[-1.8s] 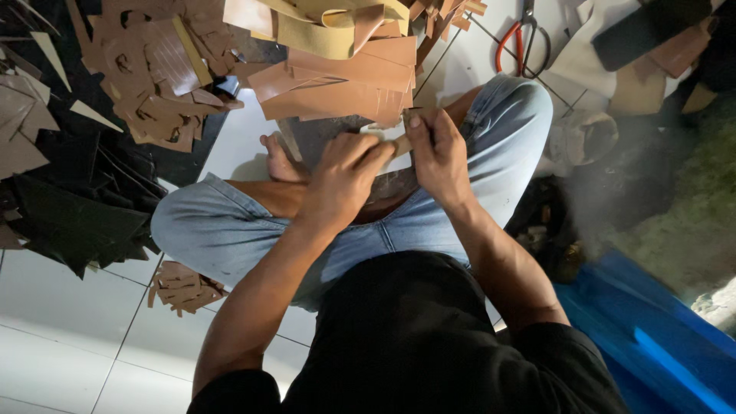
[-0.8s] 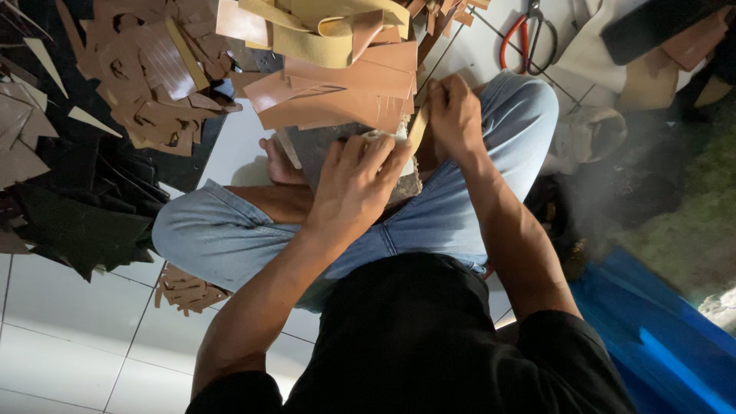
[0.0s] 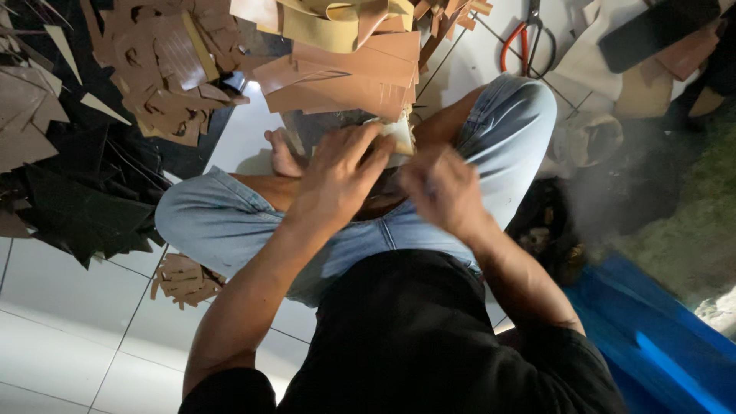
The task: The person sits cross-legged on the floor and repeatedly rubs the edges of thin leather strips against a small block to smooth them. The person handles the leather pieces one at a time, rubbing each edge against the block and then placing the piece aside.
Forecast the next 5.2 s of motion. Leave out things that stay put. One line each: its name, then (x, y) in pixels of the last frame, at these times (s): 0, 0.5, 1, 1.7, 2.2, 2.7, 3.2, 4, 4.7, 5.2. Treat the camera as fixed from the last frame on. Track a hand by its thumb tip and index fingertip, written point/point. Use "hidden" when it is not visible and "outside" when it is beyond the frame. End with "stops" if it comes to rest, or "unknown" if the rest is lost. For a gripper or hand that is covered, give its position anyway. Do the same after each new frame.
thin tan leather strip: (397, 140) (367, 152) (391, 150) (398, 144) (405, 135) (409, 126) hidden hidden hidden hidden
thin tan leather strip: hidden hidden hidden hidden hidden hidden hidden (360, 35) (383, 143) (391, 149)
left hand: (376, 169)/(385, 143) (387, 168)/(387, 146) (374, 169)/(390, 149) (377, 166)/(392, 148) (380, 162)/(401, 136) (388, 157)/(403, 130) (369, 113)/(373, 88) (336, 61)/(345, 33) (365, 147)/(367, 142) (387, 162)/(381, 140)
right hand: (396, 173)/(406, 161) (412, 150)/(406, 135) (427, 146)/(409, 138) (415, 116)/(417, 120) (419, 100)/(428, 106) (419, 85)/(427, 92) (500, 24)/(508, 24) (386, 49)/(387, 46) (408, 145)/(408, 133) (408, 146)/(405, 133)

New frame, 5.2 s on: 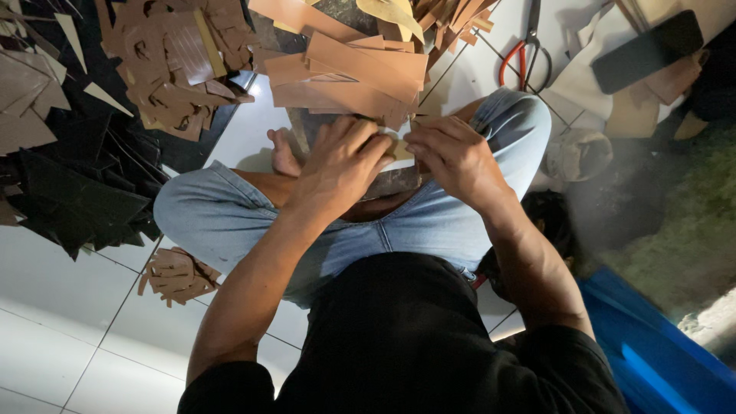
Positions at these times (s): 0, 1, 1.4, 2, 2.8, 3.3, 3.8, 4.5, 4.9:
thin tan leather strip: (396, 149) (411, 148) (412, 152) (419, 144) (442, 138) (383, 151) (397, 152) (412, 151) (411, 154)
left hand: (391, 163)/(386, 140) (398, 158)/(401, 150) (395, 166)/(405, 153) (390, 167)/(412, 145) (437, 158)/(455, 162) (392, 167)/(397, 143) (385, 168)/(394, 149) (403, 165)/(412, 146) (390, 170)/(403, 153)
right hand: (413, 147)/(410, 135) (429, 132)/(428, 132) (426, 127)/(427, 138) (432, 114)/(436, 124) (469, 181)/(483, 175) (417, 155)/(413, 137) (422, 163)/(408, 143) (424, 129)/(423, 134) (427, 130)/(427, 139)

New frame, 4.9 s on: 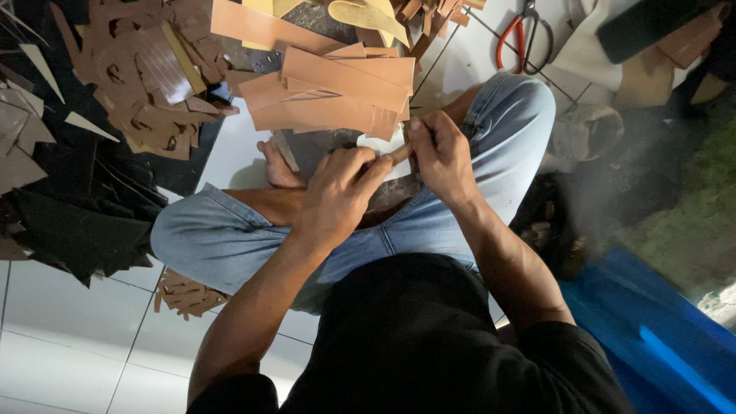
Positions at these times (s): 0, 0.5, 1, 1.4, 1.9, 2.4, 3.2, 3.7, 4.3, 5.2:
thin tan leather strip: (400, 153) (407, 143) (408, 137) (461, 77) (460, 58) (458, 36) stops
yellow-backed tan leather strip: (368, 16) (368, 16) (368, 16) (368, 16) (362, 36) (405, 138) (376, 166) (372, 153) (379, 129) (387, 156)
flat yellow leather strip: hidden hidden hidden hidden (275, 0) (299, 37) (329, 47) stops
flat yellow leather strip: hidden hidden hidden hidden hidden hidden (363, 136) (339, 69) (326, 21) (265, 45)
left hand: (378, 176)/(389, 158) (378, 177)/(394, 155) (385, 170)/(399, 147) (396, 163)/(401, 138) (311, 31)/outside (250, 11)/outside (362, 171)/(357, 171) (290, 84)/(283, 75) (317, 51)/(299, 34) (385, 167)/(384, 147)
right hand: (415, 124)/(417, 132) (416, 110)/(423, 117) (420, 98)/(427, 108) (501, 45)/(508, 49) (398, 58)/(393, 21) (423, 132)/(413, 126) (403, 173)/(394, 181) (420, 159)/(394, 156) (429, 180)/(413, 163) (413, 153)/(401, 140)

